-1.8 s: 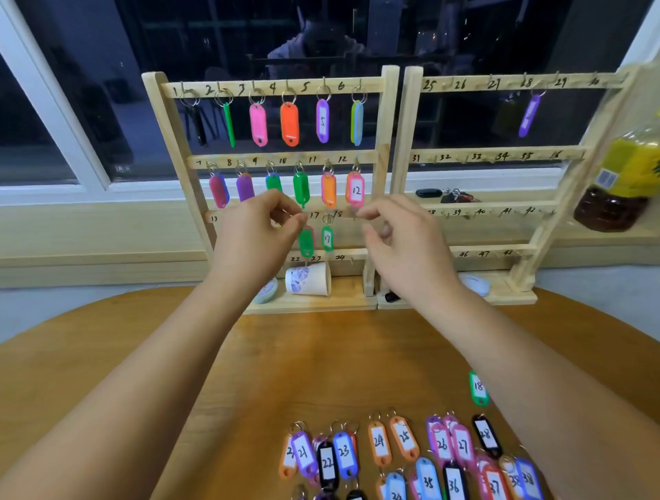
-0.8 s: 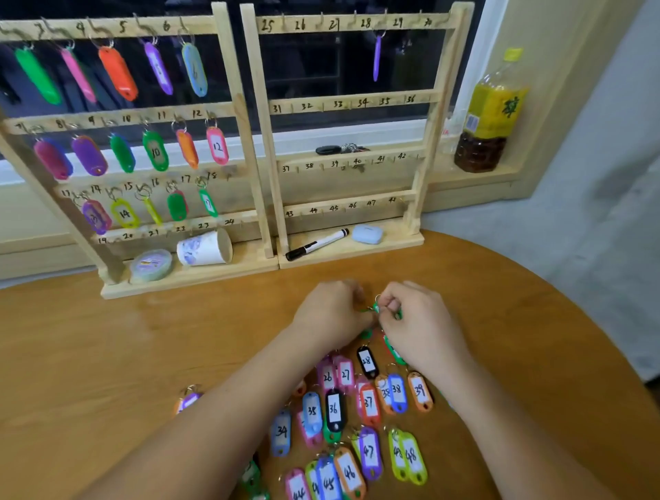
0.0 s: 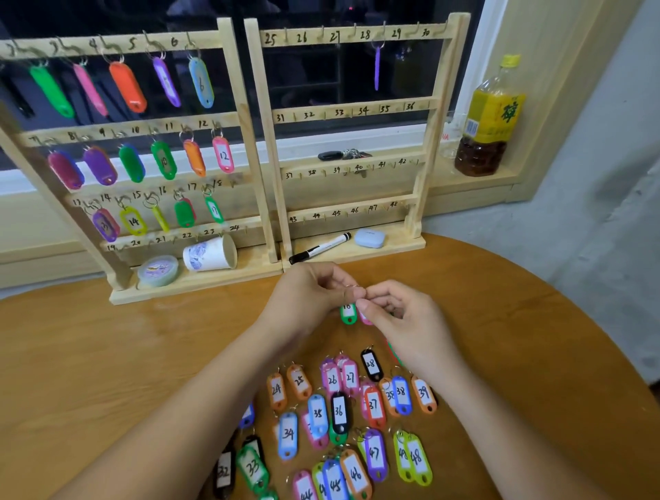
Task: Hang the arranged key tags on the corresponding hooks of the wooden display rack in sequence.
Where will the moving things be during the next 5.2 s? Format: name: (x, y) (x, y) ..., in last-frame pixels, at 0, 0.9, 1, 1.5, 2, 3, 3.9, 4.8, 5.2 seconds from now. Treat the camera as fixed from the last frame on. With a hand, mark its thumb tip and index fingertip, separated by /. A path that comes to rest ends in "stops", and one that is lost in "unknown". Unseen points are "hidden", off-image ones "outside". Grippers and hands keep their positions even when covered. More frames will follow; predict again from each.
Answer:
green key tag 18: (349, 312) (224, 225) (226, 217) (237, 204) stops
pink key tag 18: (365, 314) (242, 202) (239, 195) (250, 204) hidden hidden hidden hidden hidden
green key tag pair 19: (383, 316) (383, 316) (383, 316) (383, 316) (383, 316) (391, 322) (320, 302) (136, 270) (131, 260)
left hand: (365, 293)/(357, 292) (211, 202)/(215, 201) (213, 194)/(213, 194) (233, 175)/(230, 180) (218, 173)/(222, 180) (387, 308)/(386, 291) (312, 285)/(311, 281) (113, 266)/(105, 259) (112, 248)/(111, 245)
right hand: (362, 302)/(359, 298) (237, 190)/(238, 192) (238, 182)/(236, 185) (249, 186)/(244, 189) (334, 229)/(328, 225) (386, 321)/(394, 315) (324, 287)/(317, 289) (153, 255)/(149, 260) (137, 243)/(134, 253)

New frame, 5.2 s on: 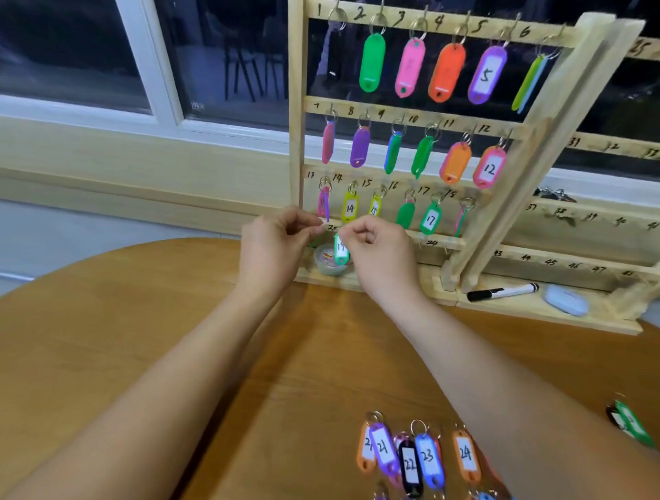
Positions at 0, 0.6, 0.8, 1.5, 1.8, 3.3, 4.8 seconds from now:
green key tag pair 19: (340, 248) (321, 245) (322, 240) (325, 248) (320, 250) (320, 243) (320, 243)
black key tag 20: (616, 419) (616, 419) (616, 419) hidden hidden (632, 432) (345, 276)
left hand: (320, 229)/(319, 225) (306, 238)/(307, 241) (309, 241)/(317, 238) (317, 234)/(317, 234) (309, 230)/(313, 236) (597, 397)/(598, 389) (345, 257)/(346, 261)
right hand: (345, 231)/(340, 241) (327, 220)/(322, 233) (328, 221)/(323, 232) (327, 233)/(328, 234) (325, 230)/(328, 223) (627, 414)/(645, 415) (398, 285)/(405, 280)

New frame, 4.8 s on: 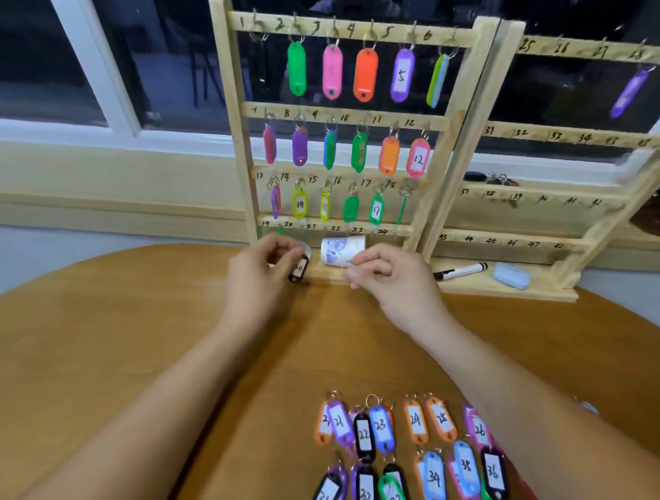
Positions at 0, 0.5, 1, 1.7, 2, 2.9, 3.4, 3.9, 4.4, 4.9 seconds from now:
black key tag 20: (299, 268) (299, 245) (296, 245) (299, 244) (296, 244) (298, 245) (298, 246) hidden hidden hidden
green key tag 20: hidden hidden (322, 232) (317, 233) (313, 241) (311, 232) (299, 247) stops
orange key tag 21: (324, 423) (324, 423) (324, 423) (324, 423) (324, 423) (324, 423) (324, 423) (324, 423) (327, 430) (353, 354)
left hand: (299, 251)/(300, 254) (299, 226)/(299, 227) (301, 223)/(297, 233) (288, 253)/(286, 262) (283, 288)/(285, 291) (280, 299)/(280, 302) (302, 327)/(304, 323) (331, 401)/(334, 381) (325, 400)/(328, 392) (322, 394)/(332, 390)
right hand: (347, 272)/(353, 267) (313, 237)/(314, 235) (303, 223)/(307, 226) (302, 224)/(304, 227) (300, 238)/(301, 231) (306, 230)/(307, 225) (321, 291)/(317, 287) (338, 394)/(350, 396) (336, 385)/(343, 402) (357, 346)/(364, 359)

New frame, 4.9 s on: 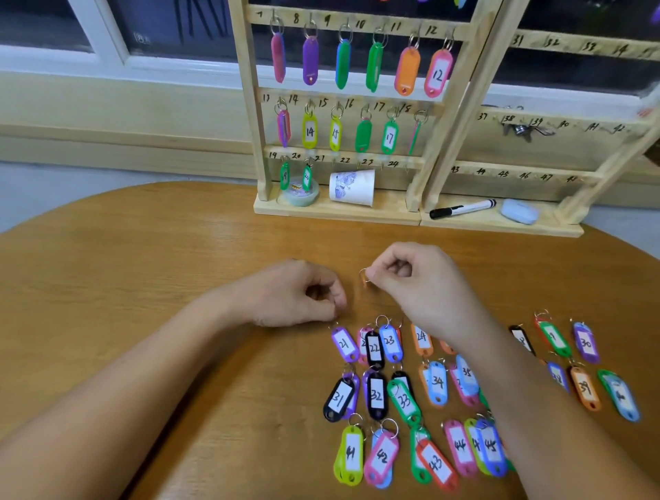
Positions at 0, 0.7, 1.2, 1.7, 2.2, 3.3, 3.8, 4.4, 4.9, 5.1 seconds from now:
orange key tag 21: (365, 277) (355, 235) (339, 181) (341, 180) (335, 180) (335, 180) (335, 180) (335, 180) hidden hidden
purple key tag 21: (345, 343) (347, 317) (336, 241) (331, 209) (334, 188) (343, 170) (341, 175) (339, 182) stops
left hand: (335, 313)/(345, 310) (337, 314)/(330, 304) (326, 240)/(314, 236) (321, 209)/(314, 207) (324, 181)/(330, 170) (325, 160)/(329, 149) (325, 170)/(333, 160) (366, 296)/(365, 293) (378, 335)/(371, 320) (375, 333)/(369, 327)
right hand: (369, 270)/(375, 281) (362, 220)/(365, 227) (346, 158)/(346, 169) (342, 156)/(344, 170) (340, 180)/(350, 197) (348, 171)/(341, 181) (359, 189)/(355, 200) (391, 291)/(390, 297) (396, 290)/(391, 292) (397, 291)/(391, 294)

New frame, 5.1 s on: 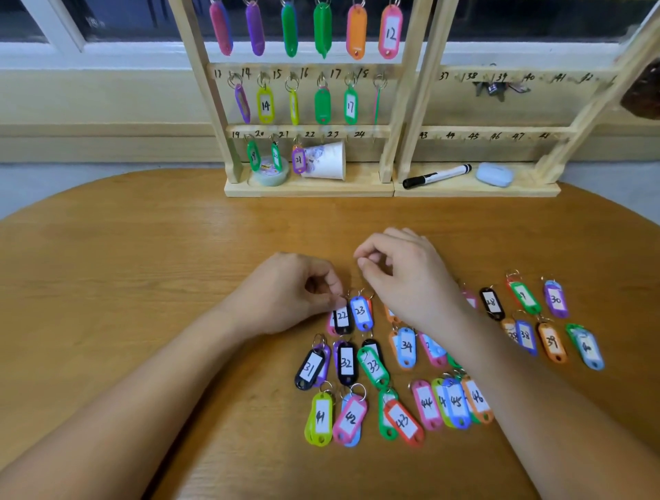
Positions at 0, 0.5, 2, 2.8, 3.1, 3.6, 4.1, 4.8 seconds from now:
black key tag 22: (342, 316) (330, 261) (328, 151) (324, 144) stops
pink key tag 22: (332, 323) hidden (351, 136) (322, 157) stops
blue key tag 23: (361, 313) (361, 313) (361, 313) (361, 313) (362, 315) (362, 312) (344, 255) (334, 178)
red key tag 23: (370, 308) (370, 308) (370, 308) (370, 308) (368, 297) (364, 276) (359, 252) (359, 156)
left hand: (344, 303)/(338, 298) (325, 242)/(322, 245) (324, 130)/(321, 131) (342, 251)/(341, 245) (372, 294)/(366, 274) (369, 293)/(365, 291) (350, 224)/(348, 230) (338, 159)/(334, 146)
right hand: (365, 261)/(359, 265) (344, 255)/(334, 250) (341, 129)/(337, 145) (358, 206)/(362, 215) (377, 269)/(378, 275) (373, 271)/(371, 276) (356, 231)/(350, 223) (360, 143)/(357, 155)

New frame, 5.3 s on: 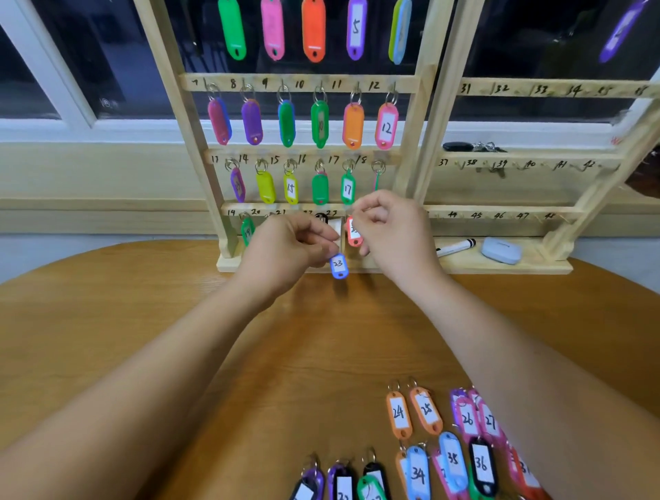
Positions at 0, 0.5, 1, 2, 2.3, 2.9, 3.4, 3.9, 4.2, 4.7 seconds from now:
blue key tag 23: (338, 265) (335, 252) (343, 237) stops
red key tag 23: (354, 231) (352, 233) (348, 247) (348, 247) (348, 247) (348, 247) (348, 247) (348, 247) hidden hidden
orange key tag 24: (399, 414) (399, 414) (399, 414) (399, 414) (399, 414) (395, 415) (402, 311) (379, 238) (379, 240) (385, 232)
left hand: (328, 252)/(330, 242) (322, 241)/(324, 228) (339, 218)/(342, 207) (358, 234)/(355, 231) (381, 333)/(379, 330) (395, 391)/(390, 390) (366, 321)/(369, 327) (360, 326)/(368, 332) (362, 330)/(371, 337) (364, 332)/(374, 336)
right hand: (359, 216)/(356, 219) (353, 219)/(351, 214) (355, 237)/(350, 209) (414, 359)/(413, 364) (406, 372)/(403, 372) (411, 375)/(408, 381) (397, 294)/(395, 311) (382, 225)/(373, 236) (385, 227)/(375, 240) (388, 217)/(383, 225)

